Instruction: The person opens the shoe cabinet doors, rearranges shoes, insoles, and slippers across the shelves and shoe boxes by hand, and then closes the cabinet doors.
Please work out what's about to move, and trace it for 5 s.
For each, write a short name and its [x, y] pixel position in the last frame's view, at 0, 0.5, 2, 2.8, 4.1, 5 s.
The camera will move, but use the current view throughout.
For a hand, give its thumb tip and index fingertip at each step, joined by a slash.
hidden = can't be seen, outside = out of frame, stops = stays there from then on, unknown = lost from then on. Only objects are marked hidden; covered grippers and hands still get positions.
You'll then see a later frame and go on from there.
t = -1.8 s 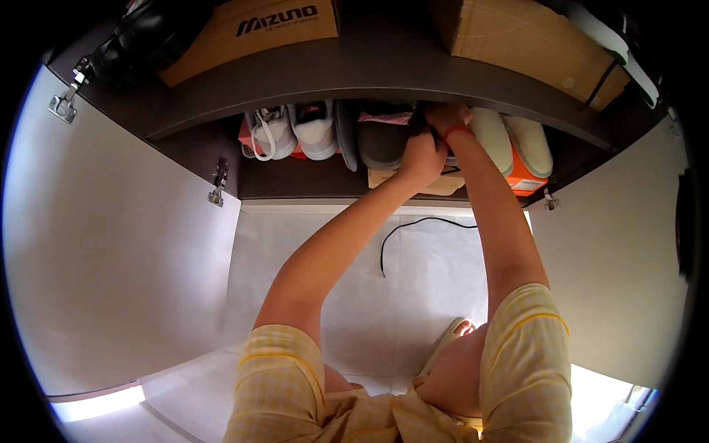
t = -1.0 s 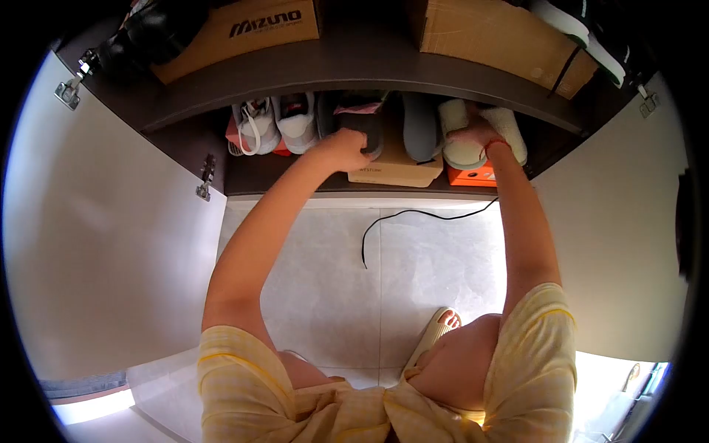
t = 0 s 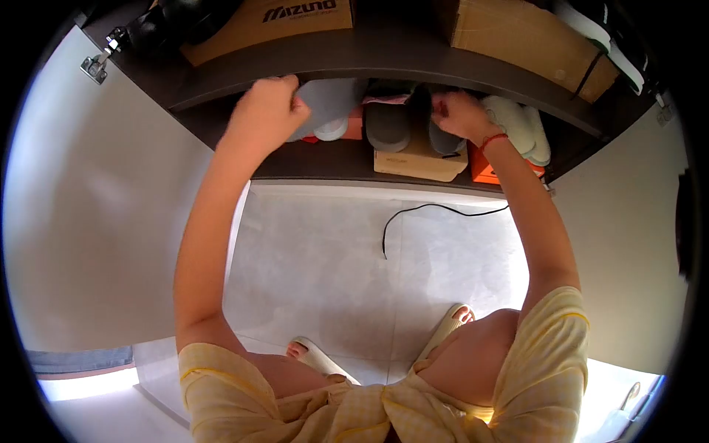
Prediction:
gray insole: [323, 105] [345, 183] [432, 221] [384, 171] [369, 195] [255, 191]
gray insole: [443, 131] [446, 119] [460, 124] [445, 128] [388, 189] [265, 187]
left hand: [294, 104]/[288, 101] [332, 125]/[335, 115] [443, 188]/[441, 164] [340, 121]/[345, 132] [284, 152]/[283, 149] [261, 204]/[261, 199]
right hand: [434, 114]/[441, 110] [426, 124]/[446, 109] [450, 145]/[473, 141] [478, 174]/[473, 142] [386, 200]/[384, 183] [346, 205]/[347, 218]

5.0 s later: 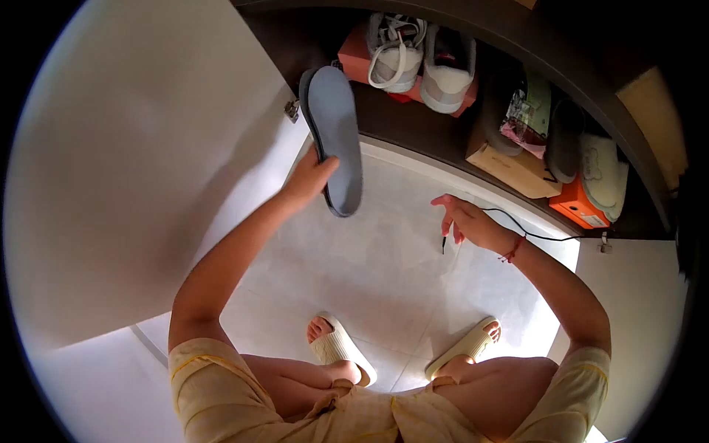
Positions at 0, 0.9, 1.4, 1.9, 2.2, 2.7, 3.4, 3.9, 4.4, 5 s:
gray insole: [327, 142] [335, 60] [330, 73] [326, 83] stops
gray insole: [336, 138] [339, 60] [334, 73] [330, 84] stops
white and gray sneaker: [395, 52] [395, 52] [395, 52] [395, 52] [395, 52] [395, 52] [420, 62] [420, 61] [390, 49] [372, 51]
white and gray sneaker: [449, 70] [449, 70] [449, 70] [449, 70] [449, 70] [449, 70] [449, 70] [470, 78] [451, 65] [422, 69]
salmon red shoe box: [412, 72] [412, 72] [410, 70] [415, 73] [422, 72] [430, 77] [457, 85] stops
left hand: [335, 162]/[333, 154] [322, 64]/[320, 52] [341, 62]/[337, 57] [365, 75]/[352, 54] [366, 78]/[358, 64] [380, 66]/[367, 61] [426, 78]/[402, 32] [426, 78]/[391, 42] [408, 68]/[388, 50] [388, 82]/[354, 48]
right hand: [446, 199]/[434, 209] [445, 223]/[443, 233] [478, 258]/[471, 264] [472, 232]/[475, 227] [467, 167]/[462, 147] [464, 181]/[457, 163] [484, 124]/[491, 104] [459, 90]/[497, 69] [435, 64]/[484, 43] [413, 85]/[451, 57]

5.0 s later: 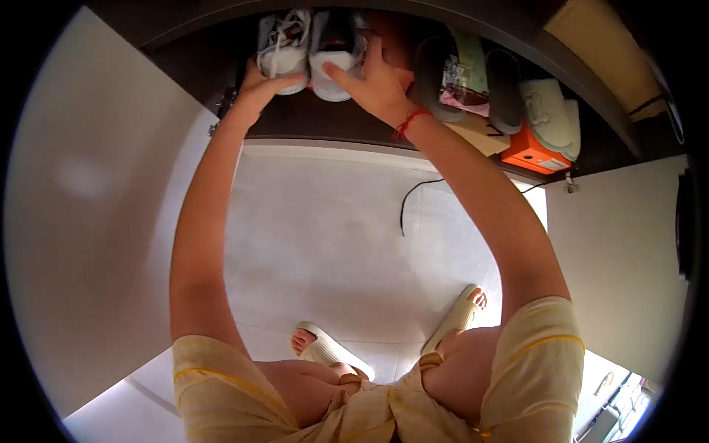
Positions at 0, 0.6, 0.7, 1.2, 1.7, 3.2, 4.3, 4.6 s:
green and pink plastic insole packets: [466, 75] [476, 83] [485, 84] [429, 97] [278, 142] hidden [265, 104] [265, 104]
dark gray slipper: [435, 82] [435, 82] [435, 82] [435, 82] [435, 82] [435, 82] [454, 84] [451, 82]
left hand: [304, 78]/[267, 52] [254, 66]/[241, 64] [243, 68]/[220, 63] [406, 121]/[398, 116] [271, 160]/[269, 143] [271, 73]/[268, 72] [481, 132]/[447, 73] [469, 123]/[446, 70]
right hand: [327, 74]/[363, 35] [468, 72]/[482, 58] [486, 69]/[494, 67] [470, 124]/[463, 111] [434, 122]/[425, 142] [418, 200]/[418, 211] [497, 130]/[538, 107] [496, 121]/[536, 99]

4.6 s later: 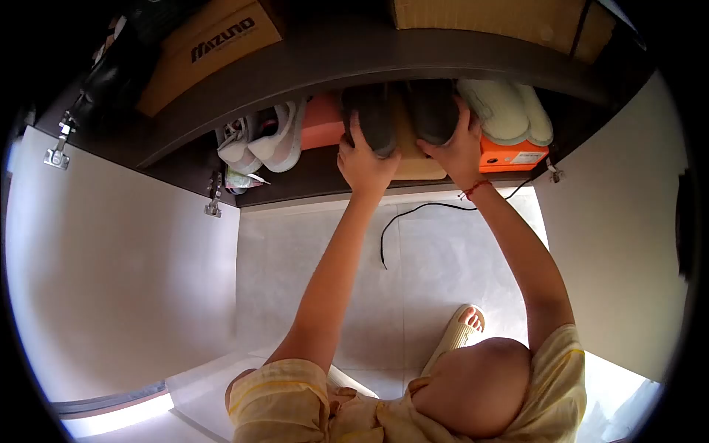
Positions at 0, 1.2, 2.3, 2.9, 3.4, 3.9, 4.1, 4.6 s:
dark gray slipper: [371, 120] [329, 123] stops
dark gray slipper: [433, 113] [384, 115] stops
pale green fuzzy slipper: [495, 111] [495, 111] [491, 107] [480, 120] [466, 168] [456, 162] [451, 177] [473, 180]
pale green fuzzy slipper: [534, 115] [534, 115] [534, 115] [534, 115] [534, 115] [509, 93] [508, 98] [447, 130]
left hand: [397, 153]/[351, 115] [362, 165]/[313, 155] [366, 184]/[363, 182] [366, 183]/[364, 175] [452, 207]/[441, 154] [413, 191]/[430, 145] [402, 200]/[431, 157] [428, 205]/[458, 167]
right hand: [425, 140]/[458, 98] [435, 122]/[449, 109] [493, 117]/[518, 85] [504, 123]/[514, 114] [484, 137]/[480, 124] [520, 105]/[536, 77] [516, 113]/[523, 92] [481, 114]/[470, 100]

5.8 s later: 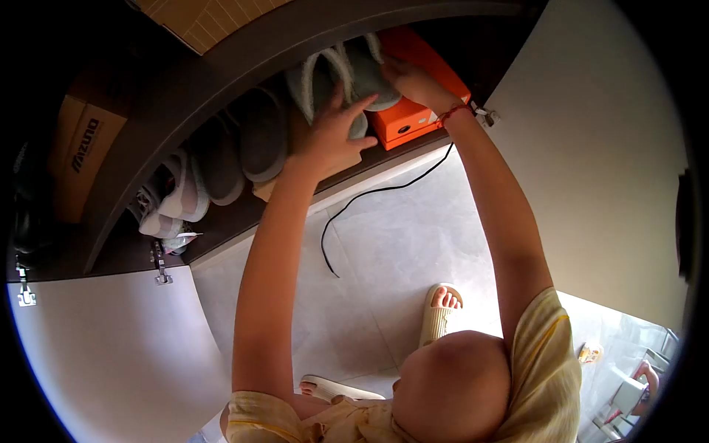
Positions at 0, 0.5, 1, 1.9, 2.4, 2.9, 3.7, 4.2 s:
pale green fuzzy slipper: [327, 91] [312, 83] [316, 92] [316, 92] [316, 92] [316, 92] [312, 88] [307, 93]
pale green fuzzy slipper: [369, 73] [365, 71] [365, 71] [365, 71] [365, 71] [365, 71] [351, 102] [369, 104]
orange shoe box: [417, 91] [417, 91] [421, 84] [406, 92] [408, 92] [416, 128] [409, 114] [406, 99]
left hand: [374, 141]/[377, 97] [356, 115]/[361, 88] [396, 144]/[408, 107] [399, 169]/[375, 140] [391, 176]/[378, 152] [366, 175]/[365, 169] [311, 89]/[319, 99] [347, 91]/[332, 98]
right hand: [382, 68]/[381, 58] [417, 124]/[414, 130] [452, 93]/[447, 95] [435, 100]/[448, 110] [447, 99]/[457, 107] [457, 167]/[450, 168] [417, 183]/[425, 161] [415, 157]/[381, 153]

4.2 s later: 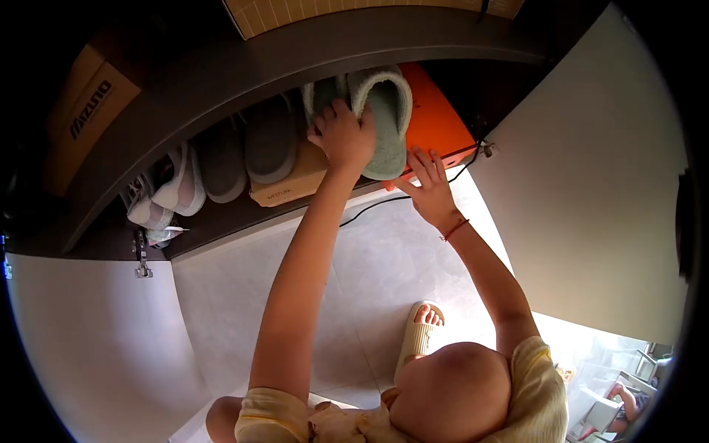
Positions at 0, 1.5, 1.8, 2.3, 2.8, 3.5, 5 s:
pale green fuzzy slipper: [325, 102] [327, 107] [327, 105] [325, 107] [322, 108] [400, 95] [393, 90]
pale green fuzzy slipper: [382, 122] [375, 91] [376, 91] [375, 92] [377, 91] [450, 85] [432, 85]
orange shoe box: [430, 124] [412, 112] [412, 111] [397, 123] stops
left hand: [365, 106]/[347, 110] [352, 180]/[362, 142] [344, 170]/[356, 140] [351, 175]/[348, 150] [325, 194]/[330, 174] [319, 223]/[334, 212] [296, 214]/[285, 195]
right hand: [417, 178]/[388, 171] [396, 149]/[390, 114] [391, 153]/[395, 116] [407, 126]/[416, 96] [317, 111]/[329, 89] [411, 77]/[409, 67] [365, 145]/[370, 126]

